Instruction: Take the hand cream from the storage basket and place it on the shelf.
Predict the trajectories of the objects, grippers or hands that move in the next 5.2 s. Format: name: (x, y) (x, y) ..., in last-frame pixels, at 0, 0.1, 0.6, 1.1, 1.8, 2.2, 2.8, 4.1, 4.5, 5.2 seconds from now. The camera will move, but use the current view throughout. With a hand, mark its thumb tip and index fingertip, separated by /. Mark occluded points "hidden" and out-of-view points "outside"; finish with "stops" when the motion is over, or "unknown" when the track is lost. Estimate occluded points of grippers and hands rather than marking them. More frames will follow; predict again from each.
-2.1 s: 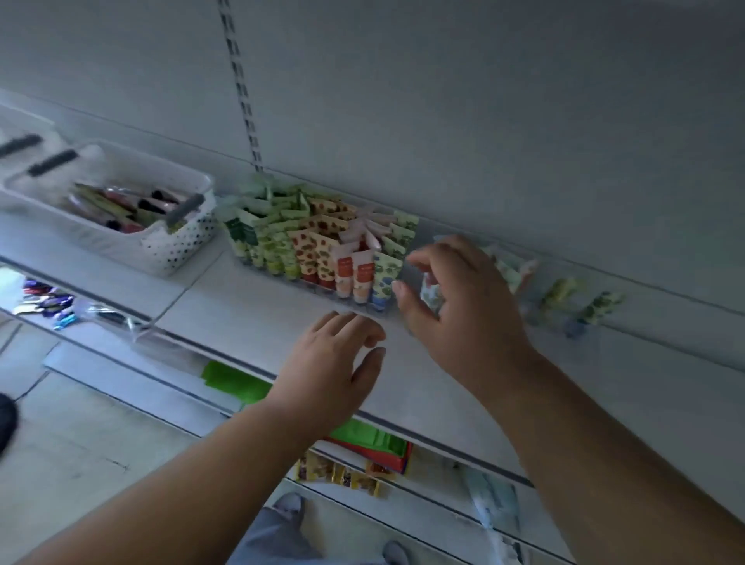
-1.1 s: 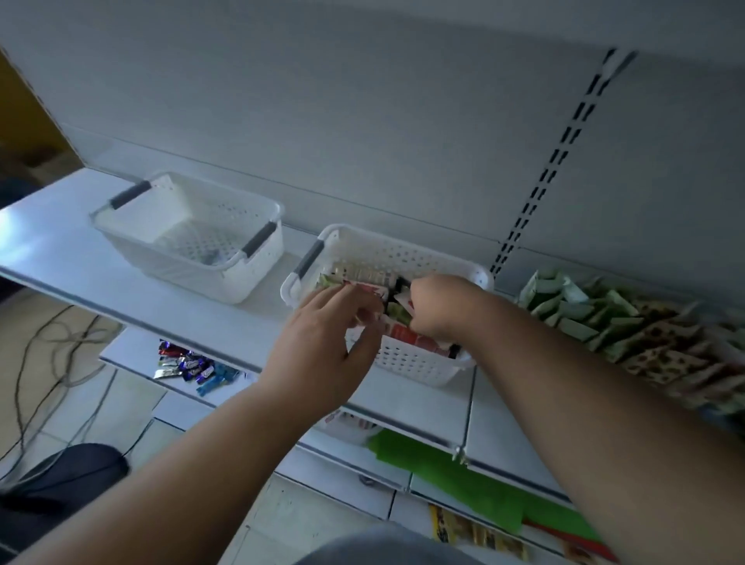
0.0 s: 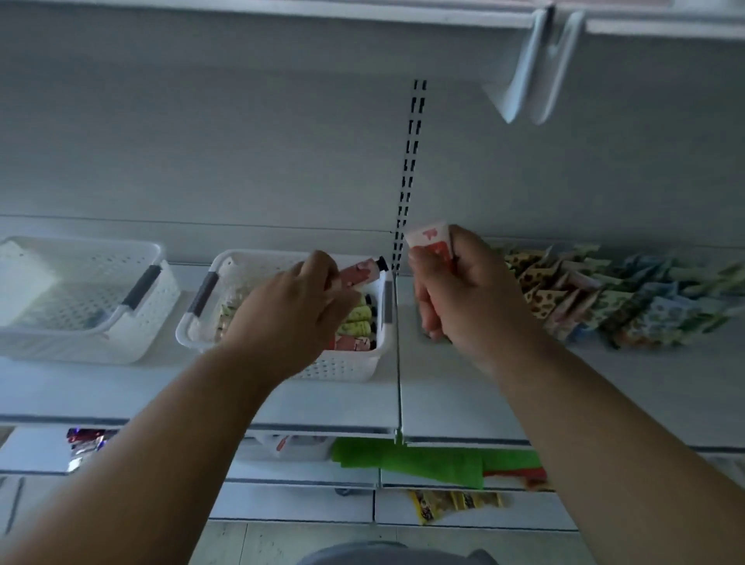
pink hand cream tube: (434, 259) (436, 276) (698, 291) outside (731, 271) outside (723, 277) hidden hidden hidden
pink hand cream tube: (355, 275) (364, 284) (589, 333) (719, 358) (702, 349) (705, 352) (731, 282) (730, 291) stops
left hand: (350, 286)/(334, 280) (356, 294)/(349, 292) (599, 331)/(631, 318) outside outside outside outside (731, 362)/(733, 352) (687, 353)/(692, 343) (300, 357)/(297, 347)
right hand: (415, 247)/(419, 270) (427, 245)/(428, 277) (703, 267)/(688, 295) outside outside/(736, 251) outside outside/(730, 265) outside (741, 294)/(734, 278) (339, 316)/(329, 316)

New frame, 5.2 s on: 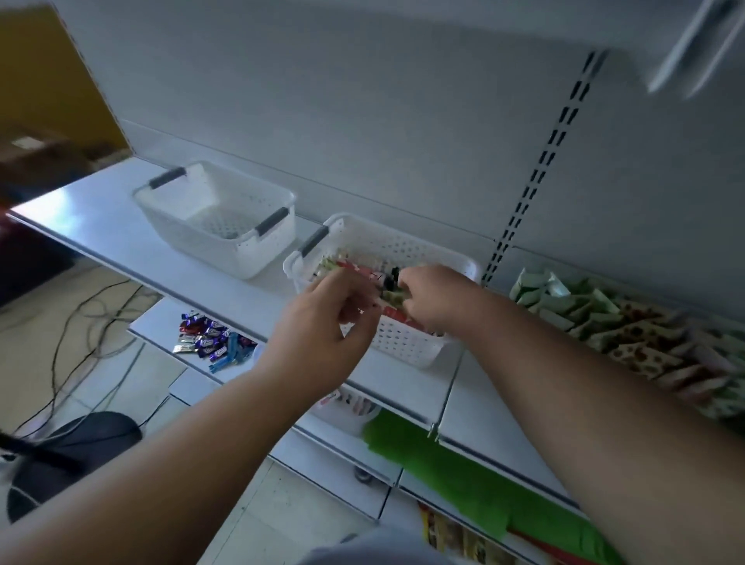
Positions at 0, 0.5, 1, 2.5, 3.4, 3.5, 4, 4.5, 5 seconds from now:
yellow-green hand cream tube: hidden (395, 279) (480, 277) outside outside outside outside stops
yellow-green hand cream tube: hidden hidden (433, 293) outside outside outside outside outside outside
left hand: (374, 309)/(374, 299) (370, 265)/(372, 257) (416, 291)/(420, 288) outside outside outside outside outside outside
right hand: (417, 298)/(408, 295) (413, 276)/(411, 280) (494, 258)/(480, 280) outside outside outside outside outside outside

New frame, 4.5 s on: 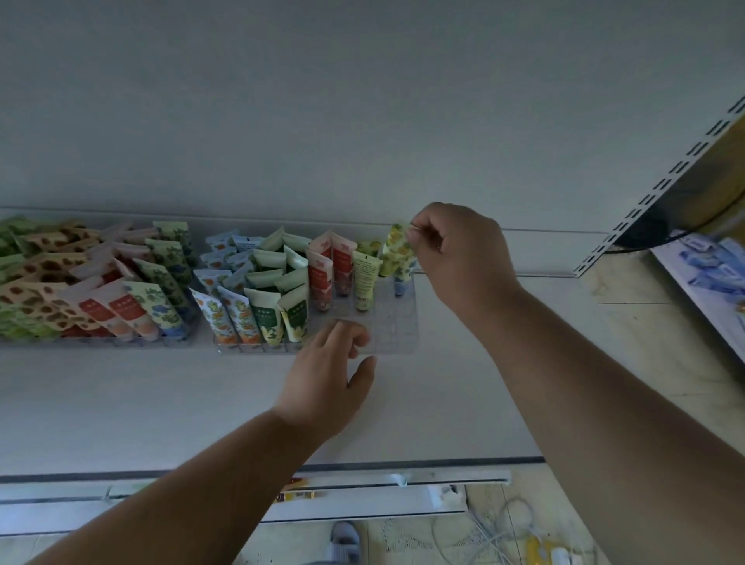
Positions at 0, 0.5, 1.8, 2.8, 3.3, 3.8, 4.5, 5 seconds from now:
yellow-green hand cream tube: (395, 250) (388, 267) hidden hidden hidden hidden hidden hidden
yellow-green hand cream tube: hidden hidden outside outside outside outside (374, 341) (404, 270)
yellow-green hand cream tube: hidden hidden outside outside outside outside (254, 353) (338, 328)
left hand: (369, 358)/(365, 343) (367, 355)/(366, 341) outside outside outside outside (275, 353)/(269, 317) (336, 328)/(333, 301)
right hand: (416, 230)/(418, 239) (398, 242)/(400, 249) outside outside outside outside (370, 327)/(373, 324) (409, 263)/(412, 252)

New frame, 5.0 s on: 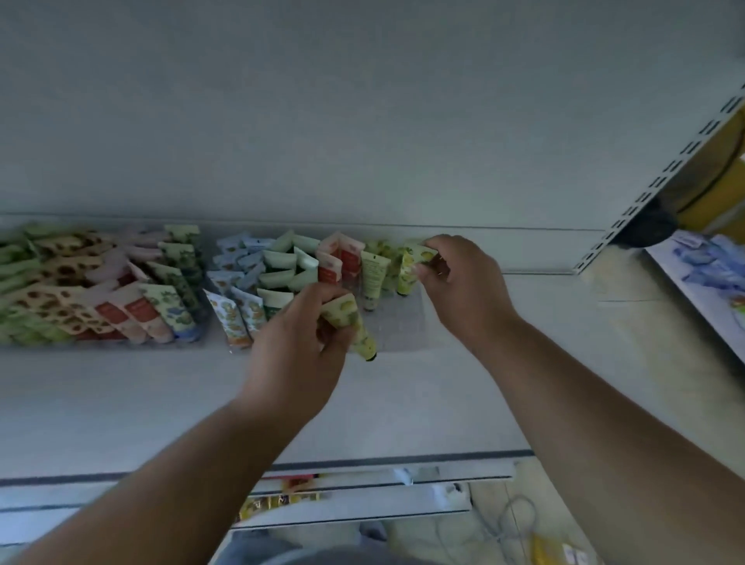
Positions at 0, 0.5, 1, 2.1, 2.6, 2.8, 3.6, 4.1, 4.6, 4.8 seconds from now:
yellow-green hand cream tube: (411, 268) (396, 279) (405, 279) hidden hidden hidden hidden hidden hidden hidden
yellow-green hand cream tube: (352, 325) (361, 279) (384, 288) hidden hidden hidden hidden hidden hidden hidden
left hand: (349, 325)/(346, 299) (361, 287)/(361, 262) (374, 268)/(377, 255) (209, 351)/(200, 340) outside outside outside outside outside outside
right hand: (416, 262)/(419, 250) (410, 270)/(413, 253) (420, 269)/(424, 256) (201, 277)/(212, 260) outside outside outside outside outside outside

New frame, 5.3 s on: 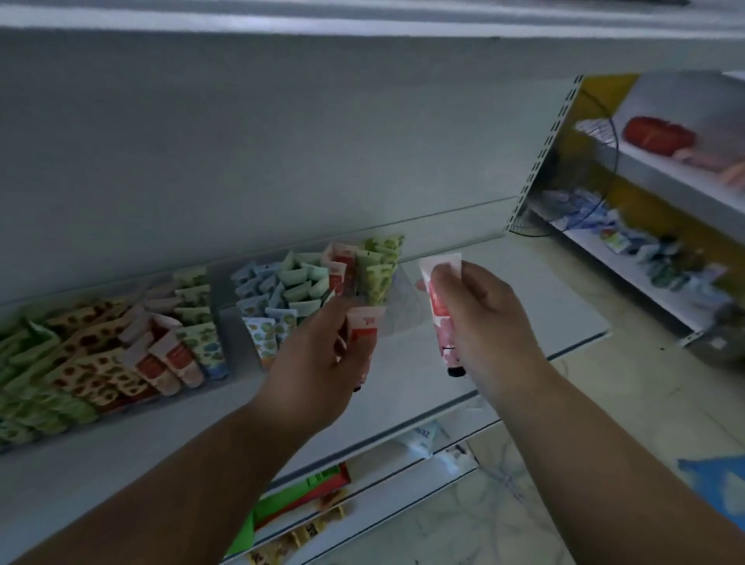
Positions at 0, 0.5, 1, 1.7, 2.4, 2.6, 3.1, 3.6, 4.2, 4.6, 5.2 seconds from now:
pink hand cream tube: (445, 311) (364, 258) (361, 274) hidden hidden hidden hidden hidden hidden hidden hidden
pink hand cream tube: (363, 338) (354, 332) (357, 325) (348, 278) (349, 294) hidden hidden hidden hidden hidden hidden
left hand: (368, 333)/(374, 333) (357, 335)/(357, 330) (360, 327)/(358, 316) (351, 356)/(343, 352) (349, 360)/(341, 353) (346, 366)/(338, 361) outside outside outside outside outside
right hand: (439, 268)/(434, 299) (363, 244)/(368, 244) (353, 259)/(350, 264) (350, 258)/(352, 261) (348, 275)/(354, 268) (334, 298)/(339, 283) outside outside outside outside outside

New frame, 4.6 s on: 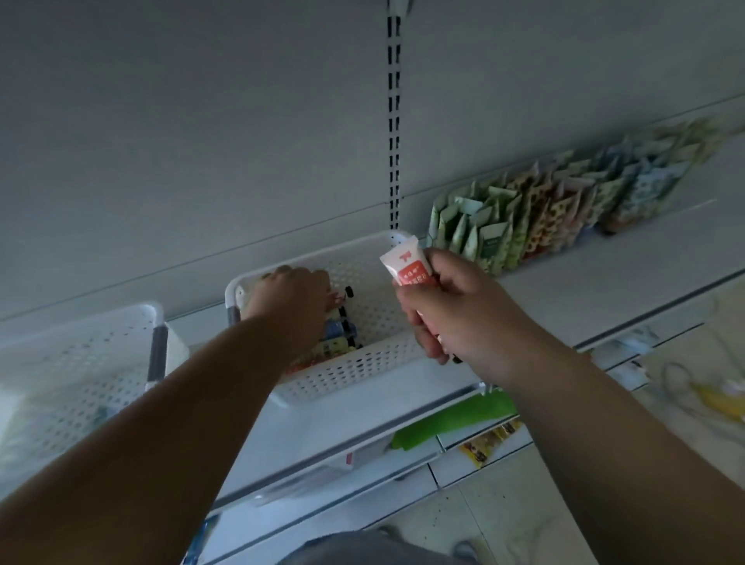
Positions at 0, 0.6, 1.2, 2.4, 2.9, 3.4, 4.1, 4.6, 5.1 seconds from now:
pink hand cream tube: (417, 280) outside outside outside hidden hidden hidden hidden hidden
pink hand cream tube: (334, 298) (682, 294) outside outside (722, 163) (713, 176) hidden hidden hidden
left hand: (330, 307)/(321, 288) (666, 300)/(676, 275) outside outside/(735, 187) (701, 233)/(667, 231) (691, 241)/(665, 230) (639, 270)/(616, 263) (384, 346)/(370, 336) (288, 322)/(286, 311)
right hand: (401, 290)/(409, 297) outside outside outside (719, 149)/(719, 152) (710, 160)/(705, 162) (680, 201)/(669, 179) (389, 296)/(377, 282) (348, 340)/(373, 347)

